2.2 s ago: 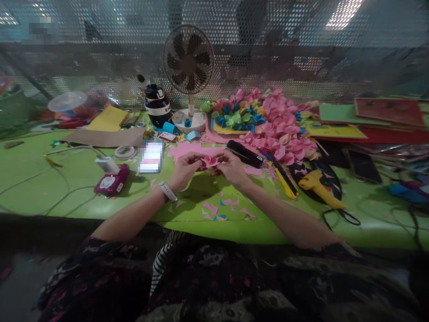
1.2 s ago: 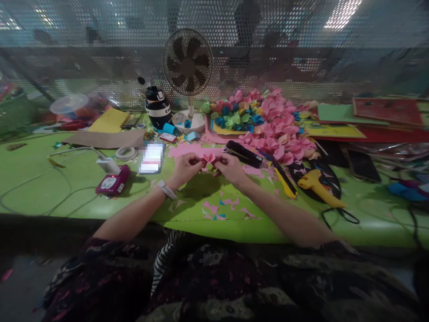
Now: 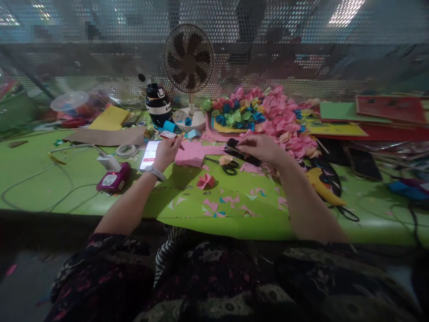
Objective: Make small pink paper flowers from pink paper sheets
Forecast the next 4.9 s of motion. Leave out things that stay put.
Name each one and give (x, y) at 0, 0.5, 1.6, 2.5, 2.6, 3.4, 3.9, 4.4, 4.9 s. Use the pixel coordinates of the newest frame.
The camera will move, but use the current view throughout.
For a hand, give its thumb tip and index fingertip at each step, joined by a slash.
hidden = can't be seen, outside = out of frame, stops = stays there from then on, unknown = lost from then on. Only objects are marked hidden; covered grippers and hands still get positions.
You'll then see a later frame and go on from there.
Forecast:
black-handled scissors: (226, 165) (226, 165) (226, 165) hidden hidden (227, 166) (223, 156) (215, 158) (215, 160)
thin paper strip: hidden hidden hidden (210, 159) (210, 159) (203, 156) (198, 142) (191, 137) (192, 138)
left hand: (183, 136)/(183, 149) (188, 142)/(186, 154) (196, 150)/(192, 158) (216, 169)/(213, 171) (215, 169)/(213, 172) (206, 152)/(204, 154) (198, 144)/(197, 146) (191, 137)/(190, 141) (192, 138)/(191, 142)
right hand: (237, 149)/(237, 150) (250, 168)/(255, 168) (239, 164)/(240, 165) (212, 160)/(217, 163) (211, 160)/(216, 164) (231, 173)/(233, 168) (223, 165)/(229, 164) (213, 163)/(220, 165) (211, 168)/(220, 166)

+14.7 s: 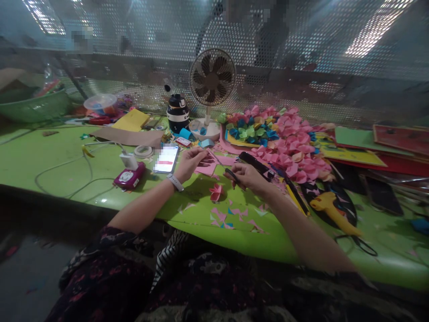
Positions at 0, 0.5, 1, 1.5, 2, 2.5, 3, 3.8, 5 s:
black-handled scissors: (228, 172) (228, 172) (228, 172) (226, 178) (231, 168) (240, 179) hidden hidden hidden
thin paper strip: (209, 152) (209, 153) (209, 154) (209, 162) (208, 163) (216, 165) (220, 163) (215, 168) (216, 171)
left hand: (210, 151)/(209, 155) (211, 152)/(209, 156) (211, 153)/(209, 155) (204, 151)/(210, 156) (208, 156)/(210, 157) (214, 161)/(218, 157) (220, 164)/(222, 157) (213, 165)/(214, 163) (211, 171)/(216, 169)
right hand: (222, 176)/(231, 178) (222, 176)/(231, 178) (221, 175)/(231, 178) (217, 180)/(229, 183) (227, 174)/(236, 178) (244, 176)/(245, 177) (222, 167)/(224, 172) (224, 180)/(223, 182) (221, 180)/(221, 179)

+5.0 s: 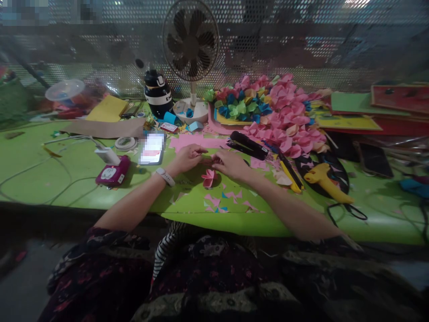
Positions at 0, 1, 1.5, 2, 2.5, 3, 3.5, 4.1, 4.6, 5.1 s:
left hand: (202, 156)/(207, 153) (205, 157)/(206, 154) (204, 158)/(207, 158) (209, 161)/(211, 155) (207, 160)/(212, 152) (209, 158)/(211, 147) (209, 157)/(210, 157) (207, 156)/(210, 155) (208, 155)/(209, 155) (208, 150)/(207, 151)
right hand: (213, 164)/(213, 163) (216, 165)/(215, 166) (216, 166)/(215, 168) (217, 161)/(216, 162) (213, 160)/(215, 160) (213, 158)/(212, 163) (213, 158)/(212, 161) (221, 149)/(226, 153) (239, 135)/(240, 140) (284, 105)/(286, 110)

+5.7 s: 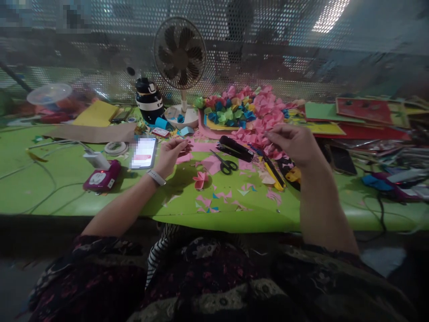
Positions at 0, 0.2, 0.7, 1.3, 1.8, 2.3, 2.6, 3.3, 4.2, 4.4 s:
thin paper strip: (190, 143) (182, 136) (185, 137) (189, 140) (189, 140) (190, 142) (192, 145) (196, 149) (193, 146) (193, 144)
left hand: (189, 141)/(188, 143) (182, 135)/(180, 138) (184, 136)/(184, 139) (189, 140)/(188, 142) (189, 140)/(188, 142) (191, 143)/(190, 144) (193, 144)/(193, 144) (197, 149)/(196, 150) (193, 145)/(193, 145) (194, 144)/(193, 145)
right hand: (264, 136)/(265, 138) (255, 141)/(258, 144) (246, 151)/(249, 152) (280, 150)/(280, 152) (269, 153)/(268, 156) (280, 156)/(278, 158) (265, 160)/(264, 162) (251, 164)/(248, 165) (253, 146)/(253, 144) (253, 149)/(254, 148)

